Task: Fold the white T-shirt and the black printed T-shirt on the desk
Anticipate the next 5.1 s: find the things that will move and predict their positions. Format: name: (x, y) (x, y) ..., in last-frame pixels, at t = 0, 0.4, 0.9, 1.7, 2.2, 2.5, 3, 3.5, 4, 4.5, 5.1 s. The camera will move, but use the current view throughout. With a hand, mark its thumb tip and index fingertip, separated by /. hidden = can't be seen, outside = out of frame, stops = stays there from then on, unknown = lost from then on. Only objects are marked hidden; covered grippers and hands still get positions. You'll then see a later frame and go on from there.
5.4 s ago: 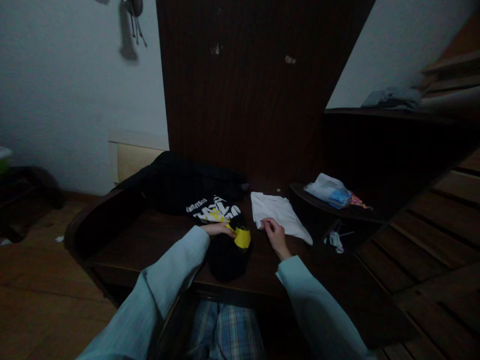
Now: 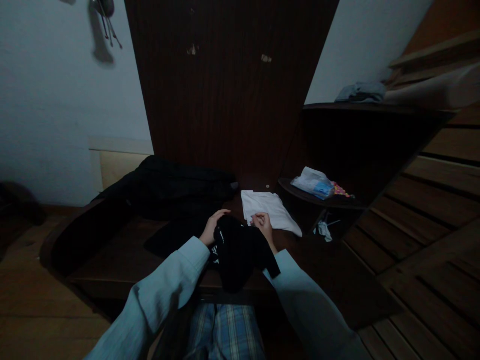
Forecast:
black printed T-shirt: (233, 248) (214, 230) (227, 231) (237, 267) (224, 259) (226, 260) (230, 262) (230, 263) (230, 260) (229, 285) (225, 289)
left hand: (226, 221)/(232, 217) (200, 206)/(203, 208) (223, 226)/(222, 210) (215, 239)/(216, 236) unknown
right hand: (254, 217)/(257, 217) (249, 229)/(247, 228) (250, 237)/(239, 228) (251, 229)/(247, 228) (272, 216)/(270, 220) unknown

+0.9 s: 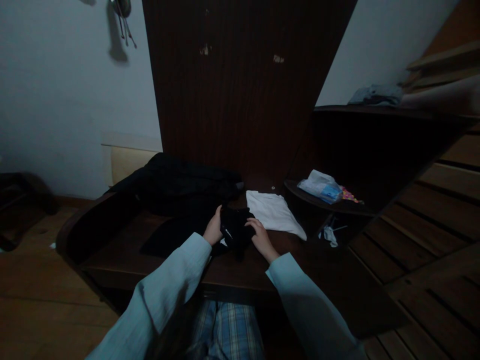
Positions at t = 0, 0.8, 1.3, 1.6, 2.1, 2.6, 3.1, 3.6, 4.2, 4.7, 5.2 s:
black printed T-shirt: (231, 230) (240, 266) (227, 257) (229, 258) (233, 260) (233, 262) (233, 258) (232, 283) (227, 287) (228, 286) (219, 251)
left hand: (228, 225)/(227, 209) (220, 237)/(221, 234) unknown
right hand: (254, 237)/(243, 228) (255, 229)/(251, 228) (277, 218)/(275, 221) unknown

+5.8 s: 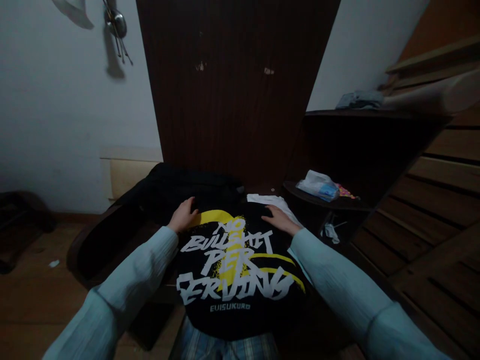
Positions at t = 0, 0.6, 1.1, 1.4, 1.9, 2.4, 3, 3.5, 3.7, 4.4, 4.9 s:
left hand: (196, 211)/(194, 201) (196, 239)/(195, 240) (187, 245)/(187, 239) (180, 245)/(181, 243) (185, 259)/(182, 255) (174, 265)/(170, 267) (170, 272)/(157, 270) (163, 261)/(160, 255) (164, 254)/(160, 250) (167, 258)/(162, 255) (177, 266)/(173, 258)
right hand: (262, 217)/(262, 209) (282, 245)/(288, 254) (285, 237)/(287, 241) (286, 236)/(289, 239) (286, 237)/(289, 239) (292, 254)/(295, 248) (311, 261)/(308, 254) (308, 265)/(304, 252) (314, 256)/(309, 247) (309, 254)/(305, 248) (297, 259)/(294, 254)

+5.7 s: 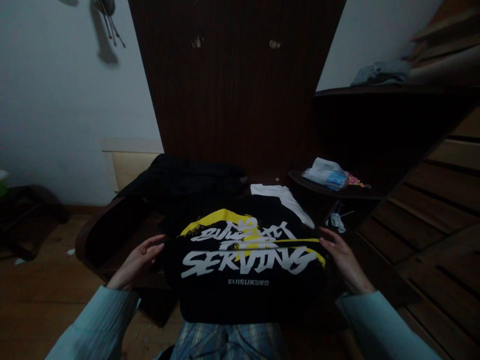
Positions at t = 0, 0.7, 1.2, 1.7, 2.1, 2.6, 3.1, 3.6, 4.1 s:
black printed T-shirt: (245, 252) (242, 259) (238, 258) (234, 271) (234, 271) (235, 265) (235, 274) (236, 277) (232, 279)
left hand: (167, 247)/(166, 237) (189, 238)/(184, 229) (168, 230)/(160, 224) (169, 269)/(168, 266) (163, 258)/(166, 255) (158, 248)/(162, 243) (170, 254)/(169, 248) (150, 248)/(149, 237) (159, 249)/(172, 234)
right hand: (316, 239)/(317, 230) (286, 231)/(289, 227) (302, 227)/(301, 223) (299, 262)/(316, 270) (309, 245)/(310, 245) unknown

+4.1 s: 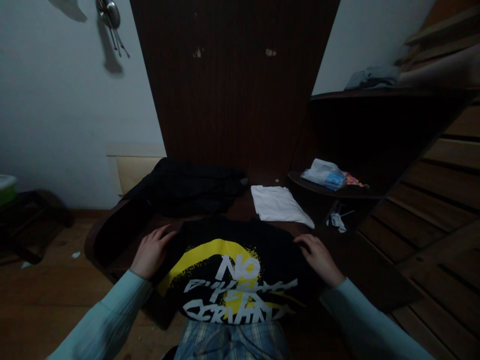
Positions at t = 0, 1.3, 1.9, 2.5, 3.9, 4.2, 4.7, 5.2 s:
black printed T-shirt: (234, 278) (239, 280) (235, 257) (235, 260) (236, 259) (237, 260) (241, 259) (242, 260)
left hand: (163, 249)/(175, 235) (173, 228)/(175, 225) (193, 206)/(191, 197) (230, 243)/(227, 229) (160, 228)/(158, 230) (167, 225)/(164, 217) (194, 207)/(194, 213) (203, 217)/(199, 218)
right hand: (299, 247)/(293, 243) (303, 230)/(304, 229) (258, 206)/(259, 203) (232, 232)/(232, 226) (220, 237)/(218, 227) (220, 237)/(218, 227) (230, 230)/(220, 225) (224, 232)/(224, 225)

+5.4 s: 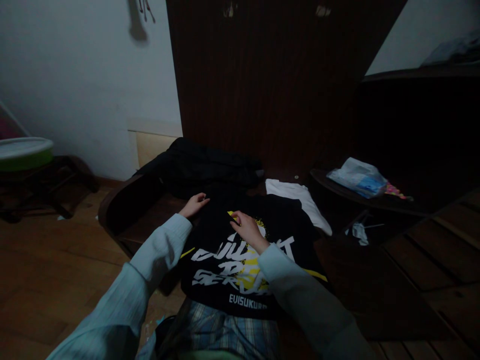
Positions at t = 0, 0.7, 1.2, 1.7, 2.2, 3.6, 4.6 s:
left hand: (211, 200)/(207, 202) (209, 198)/(205, 196) (202, 221)/(194, 225) (194, 245)/(198, 237) (179, 240)/(183, 237) (177, 241)/(180, 238) (173, 238)/(179, 238)
right hand: (232, 223)/(231, 219) (233, 220)/(230, 219) (234, 219)/(230, 220) (233, 219)/(230, 219) (230, 223)/(227, 225) (228, 230)/(225, 226) (232, 229)/(225, 229)

